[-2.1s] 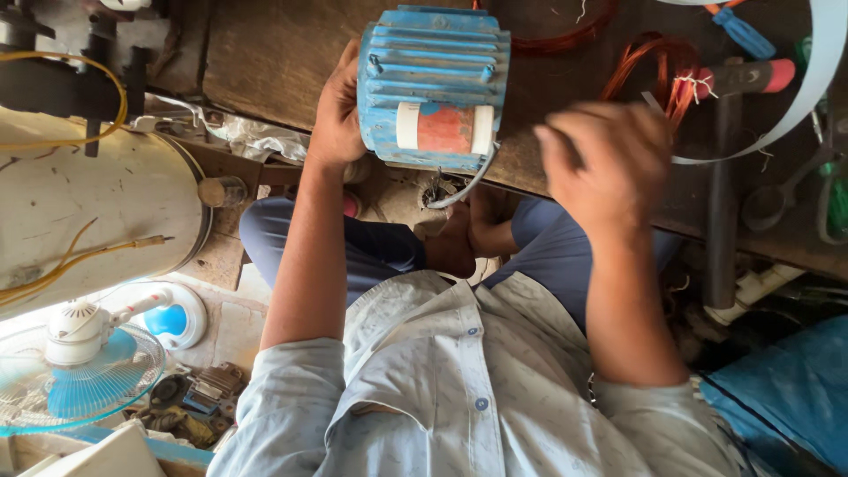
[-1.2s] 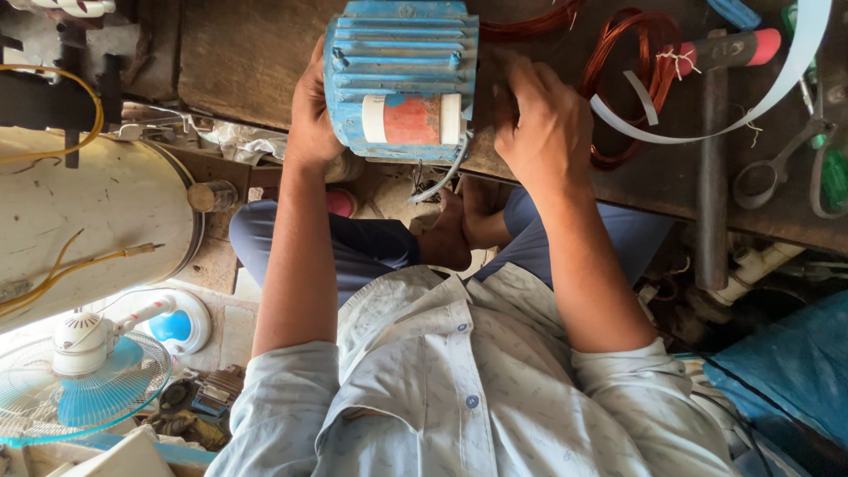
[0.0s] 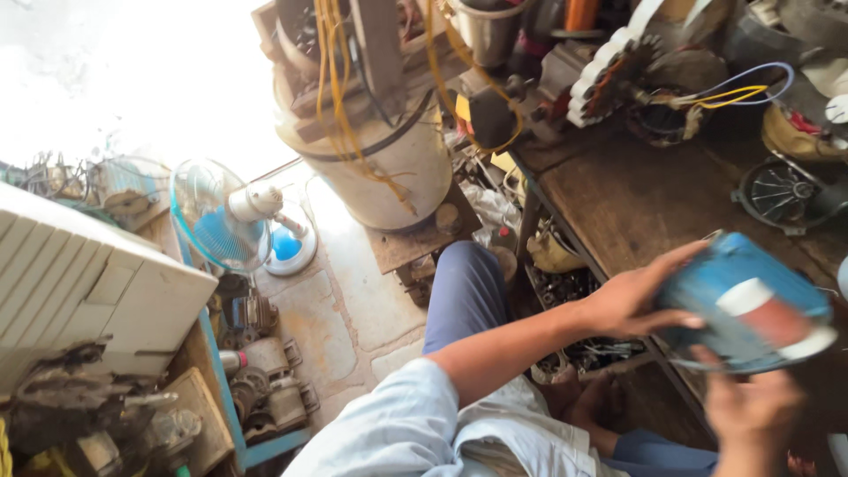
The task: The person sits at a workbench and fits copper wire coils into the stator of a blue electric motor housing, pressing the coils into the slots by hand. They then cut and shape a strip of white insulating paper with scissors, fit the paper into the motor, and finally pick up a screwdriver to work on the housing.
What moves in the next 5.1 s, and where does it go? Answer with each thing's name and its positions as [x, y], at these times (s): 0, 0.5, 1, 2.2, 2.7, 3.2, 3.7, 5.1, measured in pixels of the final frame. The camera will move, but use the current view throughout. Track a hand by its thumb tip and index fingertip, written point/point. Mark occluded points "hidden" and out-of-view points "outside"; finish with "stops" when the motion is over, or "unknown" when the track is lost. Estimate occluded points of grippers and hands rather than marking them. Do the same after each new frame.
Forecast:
blue finned motor housing: [742, 305] [758, 349] [754, 339] [755, 345] stops
left hand: [700, 329]/[704, 241] [763, 338]/[730, 249] [703, 287]/[702, 270] [700, 311]/[724, 293] [696, 314]/[726, 293] [691, 316]/[721, 292] [696, 311]/[711, 296] [690, 321]/[725, 307]
right hand: [705, 349]/[732, 342] [778, 369]/[770, 369] [808, 350]/[787, 354] [774, 382]/[802, 370] [769, 390]/[783, 376] [773, 380]/[799, 370] [771, 401]/[782, 380] [767, 374]/[793, 362]

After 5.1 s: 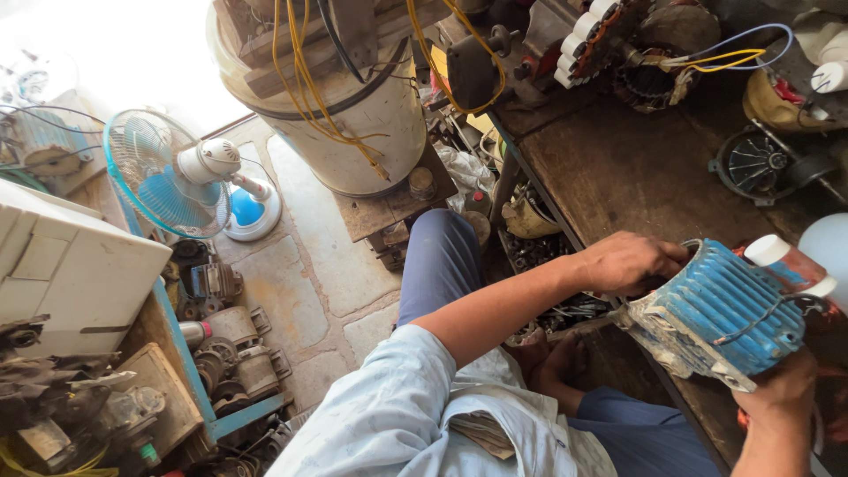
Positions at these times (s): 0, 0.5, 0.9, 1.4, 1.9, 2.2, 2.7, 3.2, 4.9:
blue finned motor housing: [718, 314] [717, 313] [718, 312] [707, 323] [670, 309] [667, 309] [667, 319] [749, 352] [762, 356]
left hand: [660, 291]/[694, 278] [658, 291]/[678, 273] [667, 286]/[685, 270] [642, 270]/[697, 237] [666, 303]/[682, 267] [660, 310]/[657, 288] [647, 325]/[659, 261] [684, 300]/[705, 240] [694, 288]/[696, 252]
right hand: [723, 339]/[748, 328] [723, 373]/[731, 353] [713, 359]/[718, 339] [690, 360]/[705, 337] [672, 351]/[682, 328] [673, 347]/[686, 327] [700, 353]/[724, 328] [750, 347]/[771, 333] [803, 364]/[819, 364]

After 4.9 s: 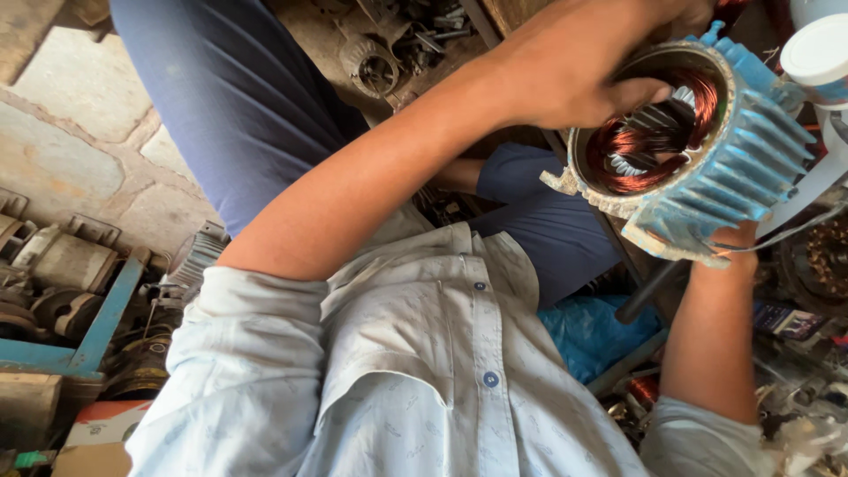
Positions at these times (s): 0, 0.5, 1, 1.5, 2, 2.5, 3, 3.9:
blue finned motor housing: [689, 146] [709, 176] [678, 142] stops
long green-handled screwdriver: hidden hidden hidden [727, 220] [727, 220] [727, 220] [722, 237] hidden
left hand: [658, 89]/[681, 26] [615, 92]/[621, 51] [570, 154]/[584, 99] [563, 201]/[571, 131] [529, 183]/[541, 133] [490, 166]/[494, 135] [488, 160]/[491, 135] [646, 259]/[765, 146]
right hand: [718, 134]/[722, 114] [660, 255]/[733, 206] [719, 272]/[779, 250] [713, 282]/[723, 285] [749, 205]/[762, 200] [686, 248]/[713, 247] [681, 251]/[693, 250] unknown

